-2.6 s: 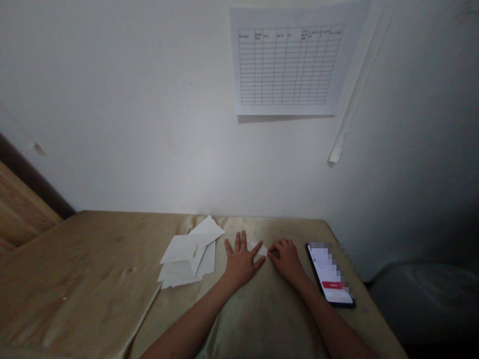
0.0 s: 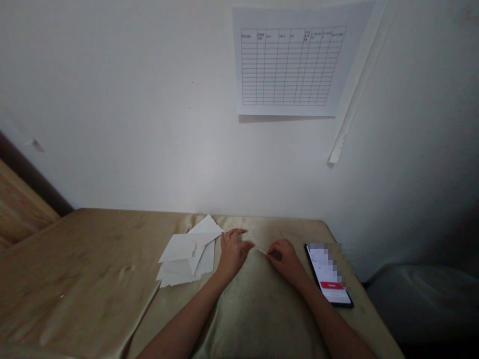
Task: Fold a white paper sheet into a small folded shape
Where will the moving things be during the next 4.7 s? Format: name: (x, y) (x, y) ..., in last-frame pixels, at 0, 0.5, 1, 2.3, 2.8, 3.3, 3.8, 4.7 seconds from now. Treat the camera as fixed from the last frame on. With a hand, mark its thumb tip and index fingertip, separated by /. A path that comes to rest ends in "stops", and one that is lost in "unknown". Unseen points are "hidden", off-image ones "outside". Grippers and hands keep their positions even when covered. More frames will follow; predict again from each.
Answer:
left hand: (249, 247)/(253, 247) (256, 255)/(257, 248) (259, 254)/(260, 242) (260, 257)/(258, 255) (257, 259)/(258, 252) (256, 259)/(258, 253) (257, 261)/(260, 260) (260, 266)/(262, 265)

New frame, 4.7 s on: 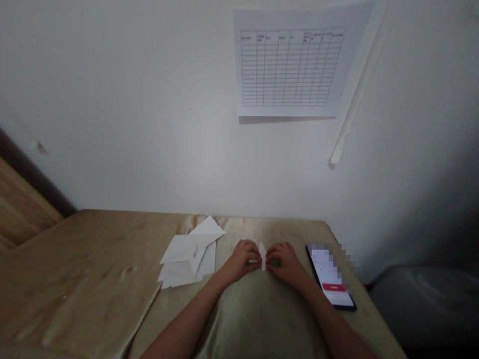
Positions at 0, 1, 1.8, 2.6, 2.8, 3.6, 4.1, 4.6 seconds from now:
left hand: (262, 267)/(263, 266) (261, 263)/(261, 263) (259, 261)/(262, 255) (260, 259)/(260, 257) (260, 257)/(260, 258) (259, 258)/(261, 253) stops
right hand: (269, 266)/(267, 267) (268, 264)/(266, 266) (270, 260)/(264, 255) (268, 255)/(267, 256) (268, 256)/(268, 257) (269, 256)/(269, 254) stops

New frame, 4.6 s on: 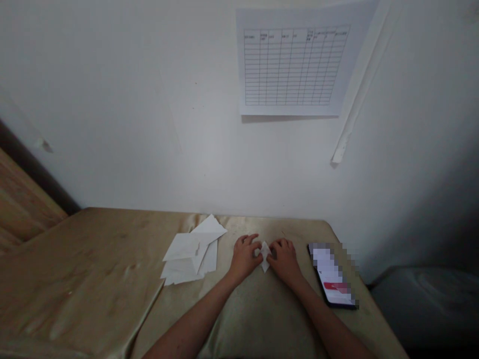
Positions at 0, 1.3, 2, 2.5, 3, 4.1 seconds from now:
left hand: (260, 257)/(263, 250) (260, 259)/(261, 252) (262, 273)/(262, 251) (262, 273)/(263, 251) (262, 274)/(263, 251) (263, 253)/(266, 247)

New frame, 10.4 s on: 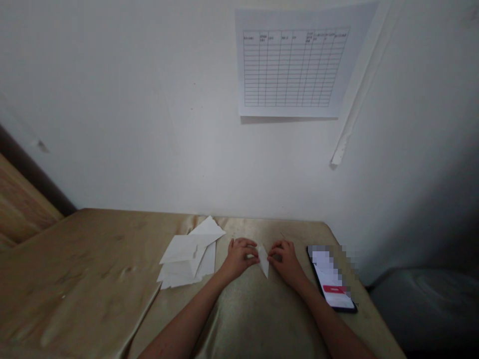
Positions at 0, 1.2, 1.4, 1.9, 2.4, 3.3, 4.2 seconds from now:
left hand: (259, 262)/(259, 258) (260, 261)/(258, 260) (260, 262)/(258, 260) (260, 262)/(258, 259) (259, 258)/(257, 257) (259, 256)/(258, 254) (251, 250)/(250, 249)
right hand: (269, 258)/(268, 259) (263, 263)/(266, 259) (262, 266)/(266, 258) (265, 276)/(266, 258) (265, 264)/(262, 256) (267, 256)/(262, 255) (268, 258)/(268, 261)

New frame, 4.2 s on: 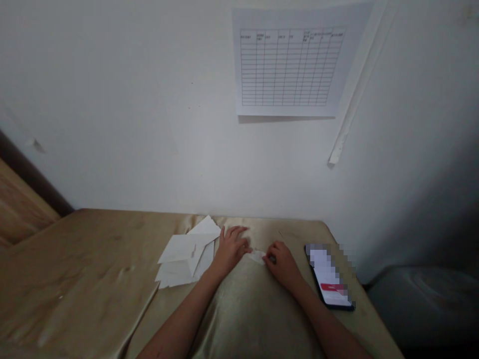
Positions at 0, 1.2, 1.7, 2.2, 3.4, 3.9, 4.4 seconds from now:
left hand: (249, 250)/(249, 248) (264, 272)/(266, 247) (267, 271)/(260, 246) (263, 269)/(250, 243) (267, 274)/(262, 247) unknown

